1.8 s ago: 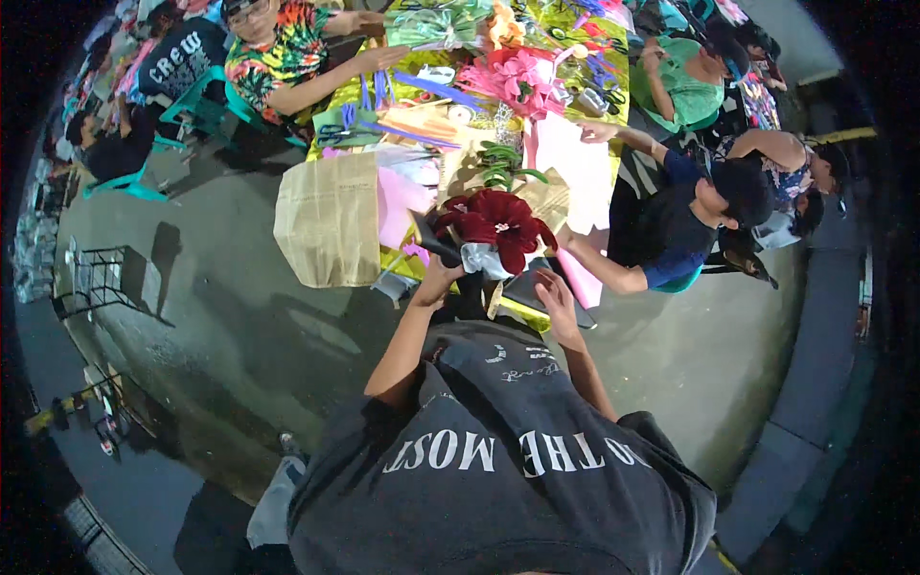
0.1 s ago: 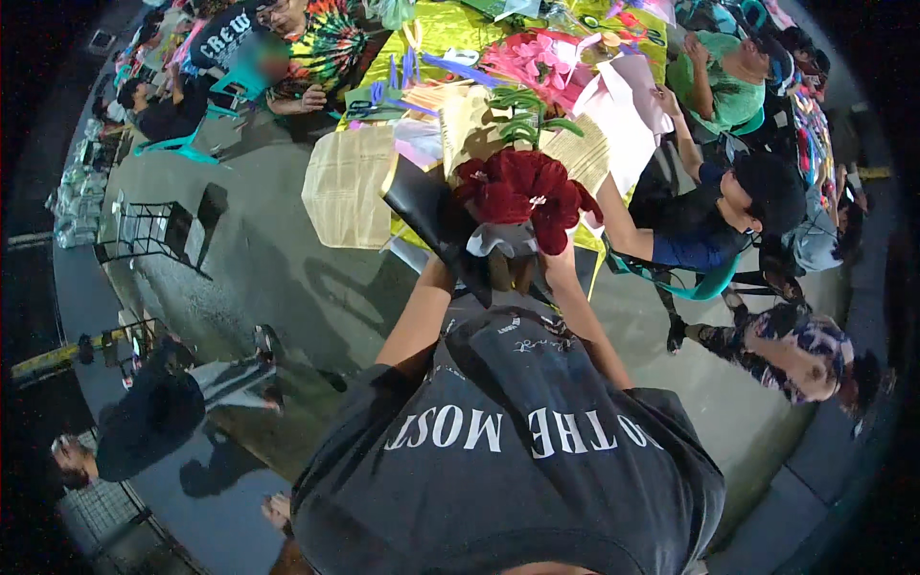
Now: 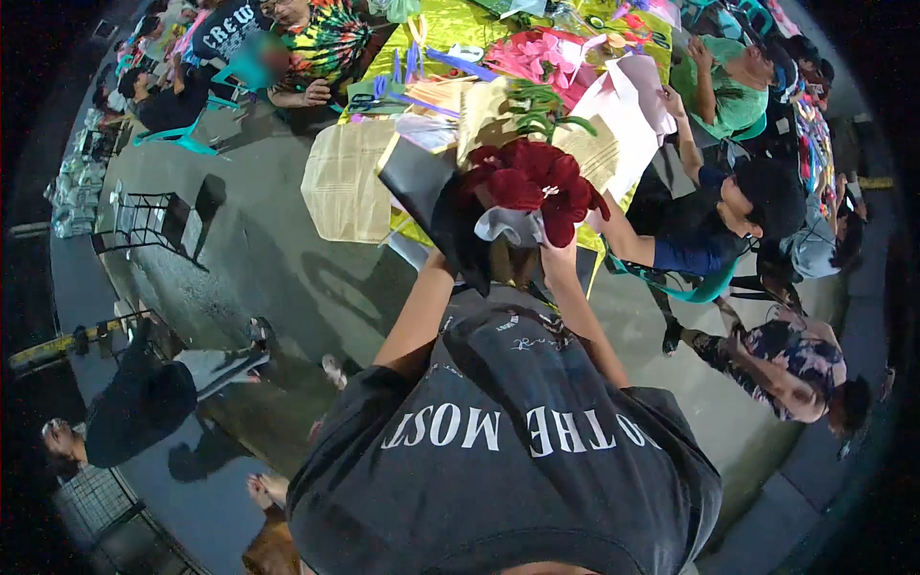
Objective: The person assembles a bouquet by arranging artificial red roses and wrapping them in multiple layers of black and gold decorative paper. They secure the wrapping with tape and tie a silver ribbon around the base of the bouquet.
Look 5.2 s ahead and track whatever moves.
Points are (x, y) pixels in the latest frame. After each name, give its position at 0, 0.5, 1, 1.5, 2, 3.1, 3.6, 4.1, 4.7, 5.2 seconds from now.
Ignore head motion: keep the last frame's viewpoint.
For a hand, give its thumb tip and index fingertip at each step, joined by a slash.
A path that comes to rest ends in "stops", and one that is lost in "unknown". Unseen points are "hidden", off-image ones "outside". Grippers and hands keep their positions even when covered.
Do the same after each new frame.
red flower bouquet in newsprint paper: (529, 187) (541, 169) (538, 173) (539, 170) (519, 177) (518, 186) (486, 195) (469, 162) (479, 158) (466, 130)
black wrapping sheet with gold border: (436, 204) (445, 145) (416, 157) (425, 172) (418, 216) (456, 213) (450, 220) (448, 206) (461, 192) (452, 167)
left hand: (444, 191)/(468, 179) (476, 226)/(477, 208) (501, 244)/(495, 206) (458, 232)/(465, 209) (472, 235)/(478, 216) (499, 240)/(487, 221) (473, 252)/(472, 246) (466, 233)/(453, 214) (450, 222)/(443, 205) (444, 205)/(435, 181)
right hand: (539, 219)/(549, 196) (537, 214)/(552, 195) (525, 222)/(542, 196) (523, 217)/(547, 189) (518, 231)/(524, 207) (529, 232)/(528, 217) (526, 235)/(542, 218) (443, 212)/(449, 182) (463, 192)/(481, 177) (474, 171)/(483, 172)

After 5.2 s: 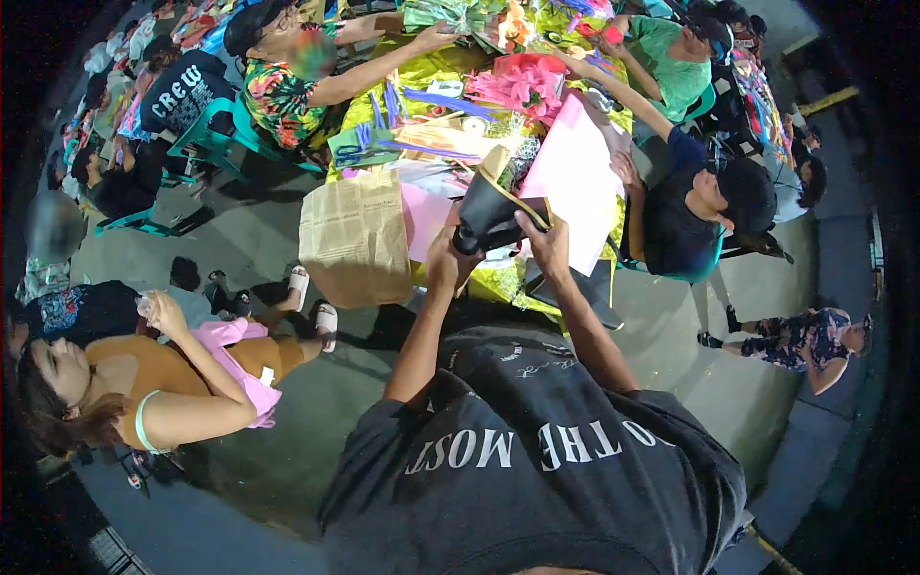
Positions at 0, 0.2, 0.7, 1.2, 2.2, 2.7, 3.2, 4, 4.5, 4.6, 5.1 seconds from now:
red flower bouquet in newsprint paper: (496, 172) (505, 174) (509, 192) (510, 193) (509, 182) (530, 198) (552, 215) stops
black wrapping sheet with gold border: (493, 213) (499, 223) (502, 230) (502, 232) (498, 226) (487, 211) (495, 181) (485, 188) (493, 199) (493, 201) (502, 202)
left hand: (486, 251)/(471, 228) (482, 255)/(468, 228) (482, 258)/(469, 233) (475, 252)/(464, 228) (471, 254)/(460, 233) (474, 265)/(468, 243) (473, 219)/(477, 202) (466, 204)/(467, 203) (454, 223)/(456, 216) (457, 226)/(459, 219) (495, 252)/(498, 254)
right hand: (526, 217)/(530, 216) (529, 214)/(539, 204) (529, 213)/(532, 211) (529, 213)/(535, 213) (527, 209)/(524, 203) (525, 195)/(523, 185) (542, 172)/(535, 166) (511, 221)/(526, 208) (508, 230)/(513, 214) (508, 232)/(512, 219) (518, 235)/(516, 202)

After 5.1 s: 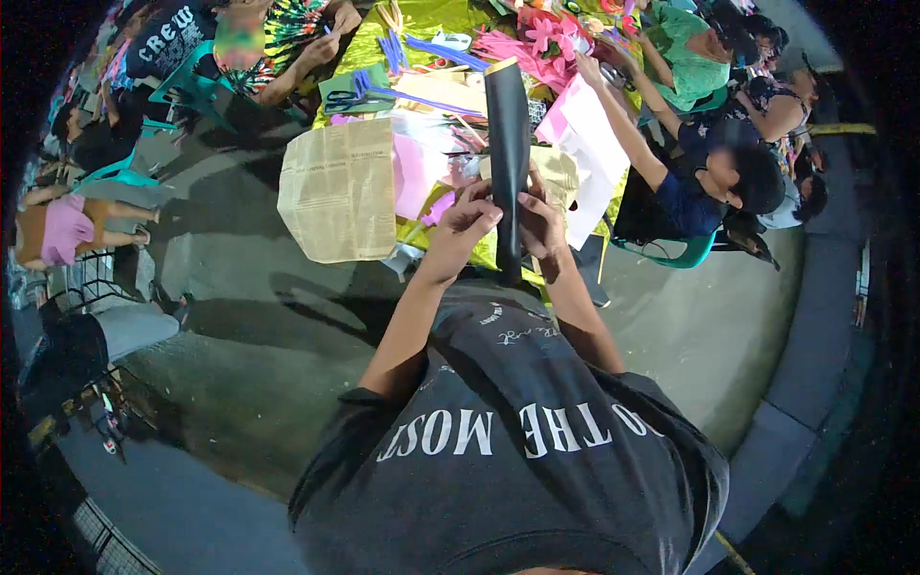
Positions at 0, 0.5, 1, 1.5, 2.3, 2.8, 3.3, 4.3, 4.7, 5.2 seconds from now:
black wrapping sheet with gold border: (507, 161) (489, 172) (490, 180) (487, 188) (491, 179) (479, 161) (474, 204) (477, 177) (451, 174) (409, 189)
left hand: (496, 217)/(499, 219) (507, 216)/(502, 210) (485, 198)/(457, 172) (487, 217)/(468, 203) (486, 220)/(451, 189) (477, 196)/(469, 189) (489, 253)/(477, 245) (473, 229)/(468, 222) (448, 222)/(436, 201) (390, 227)/(390, 224)
right hand: (520, 200)/(521, 163) (523, 200)/(517, 188) (532, 195)/(538, 198) (515, 207)/(526, 207) (509, 212)/(508, 206) (522, 203)/(531, 178) (511, 225)/(508, 210) (504, 219)/(503, 199) (484, 205)/(501, 190) (455, 256)/(455, 228)

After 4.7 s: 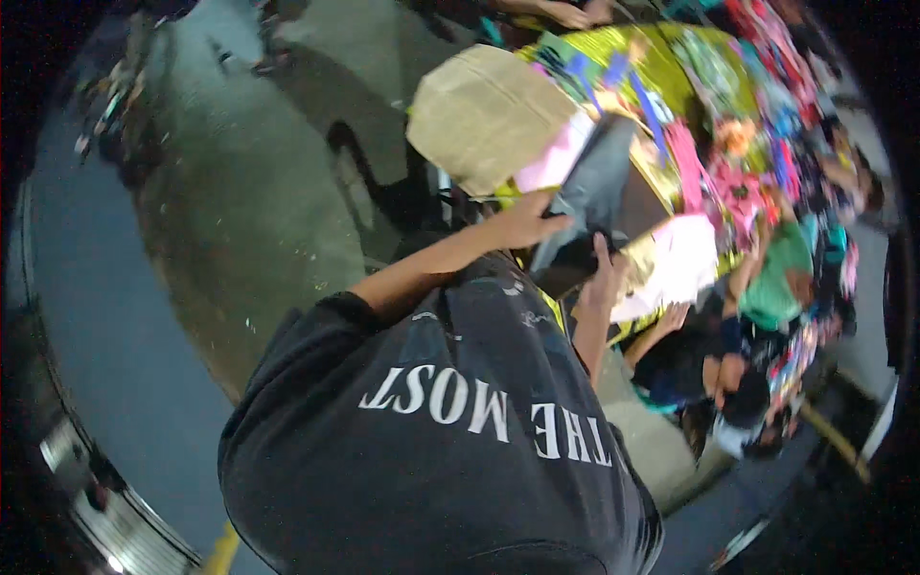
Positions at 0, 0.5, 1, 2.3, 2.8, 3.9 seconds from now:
red flower bouquet in newsprint paper: (621, 273) (621, 273) (621, 273) (621, 273) (624, 280) (672, 297)
black wrapping sheet with gold border: (597, 194) (557, 170) (548, 200) (601, 194) (599, 198) (636, 212)
left hand: (571, 224)/(571, 199) (518, 181)/(515, 177) (523, 209)/(503, 212) (602, 187)/(598, 179) (589, 187)/(581, 182) (619, 282)/(623, 254)
right hand: (596, 236)/(607, 236) (555, 252)/(578, 234) (785, 408)/(827, 324) (574, 328)/(579, 321) (619, 293)/(599, 299) (599, 290)/(627, 303)

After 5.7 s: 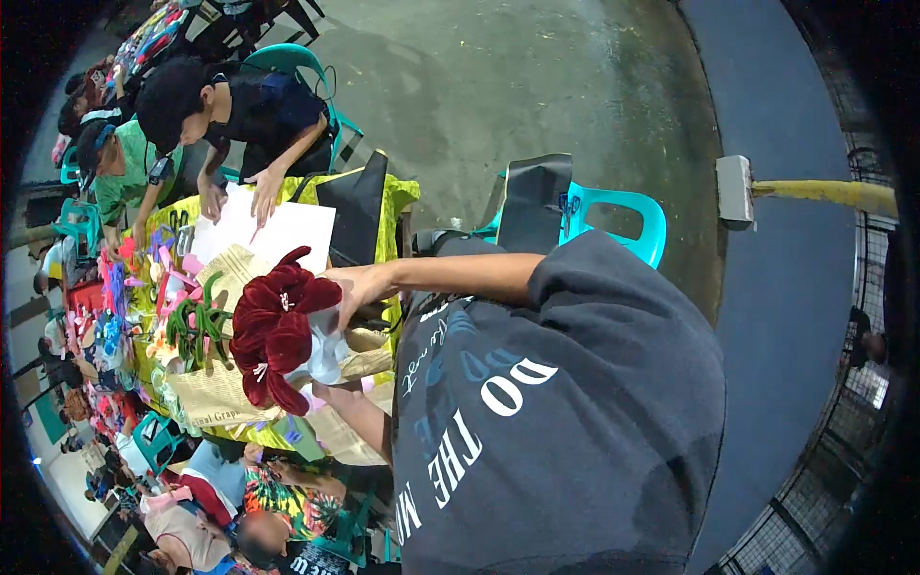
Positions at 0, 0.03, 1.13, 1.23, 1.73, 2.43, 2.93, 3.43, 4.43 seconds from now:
red flower bouquet in newsprint paper: (276, 333) (275, 335) (275, 304) (272, 308) (276, 304) (286, 299) (285, 305) stops
left hand: (313, 372)/(303, 332) (312, 370)/(303, 331) (329, 341)/(303, 334) (328, 344)/(300, 336) (334, 332)/(304, 330) (339, 330)/(312, 326) (330, 337)/(319, 328) (313, 348)/(310, 326) (304, 361)/(294, 345)
right hand: (338, 339)/(298, 318) (338, 339)/(298, 317) (334, 322)/(306, 301) (333, 323)/(307, 302) (338, 316)/(311, 291) (347, 313)/(334, 248) (347, 323)/(335, 271) (348, 334)/(321, 305) (346, 333)/(311, 294)

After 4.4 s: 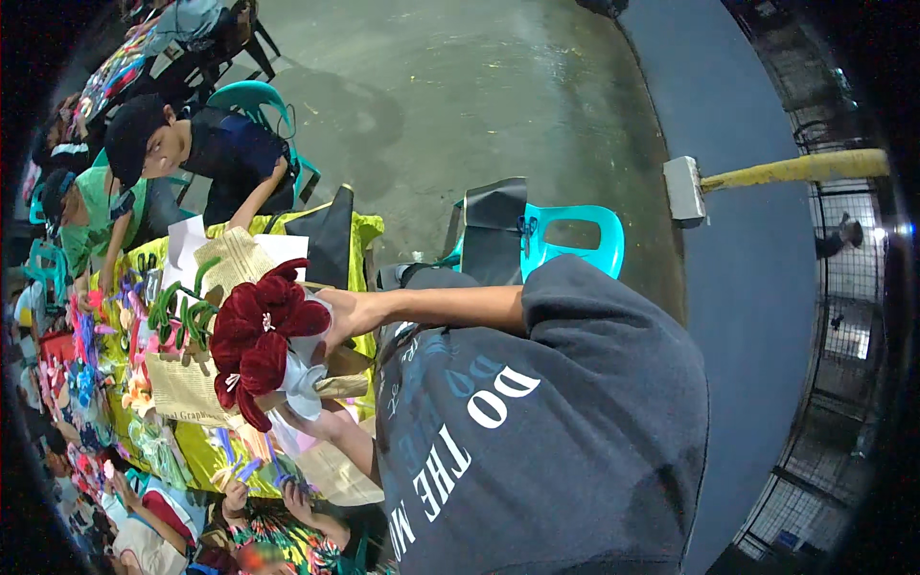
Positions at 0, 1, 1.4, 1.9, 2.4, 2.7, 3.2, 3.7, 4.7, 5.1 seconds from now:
red flower bouquet in newsprint paper: (256, 342) (268, 312) (267, 317) (274, 310) (271, 309) (268, 321) (260, 327) (249, 308) (262, 349) (265, 344)
black wrapping sheet with gold border: hidden hidden hidden (258, 389) (273, 403) (278, 410) (274, 410) (291, 398) (316, 360) (316, 414)
left hand: (283, 397)/(271, 382) (315, 359)/(291, 359) (316, 361)/(290, 362) (297, 380)/(290, 364) (302, 403)/(287, 393) (320, 387)/(303, 386) (294, 388)/(293, 378) (315, 383)/(302, 378) (349, 348)/(320, 382) (345, 362)/(330, 373)
right hand: (325, 362)/(287, 325) (332, 354)/(300, 314) (332, 354)/(298, 315) (333, 342)/(311, 306) (321, 335)/(308, 319) (322, 341)/(309, 326) (315, 337)/(289, 317) (308, 308)/(281, 297) (332, 340)/(327, 334) (329, 342)/(320, 348)

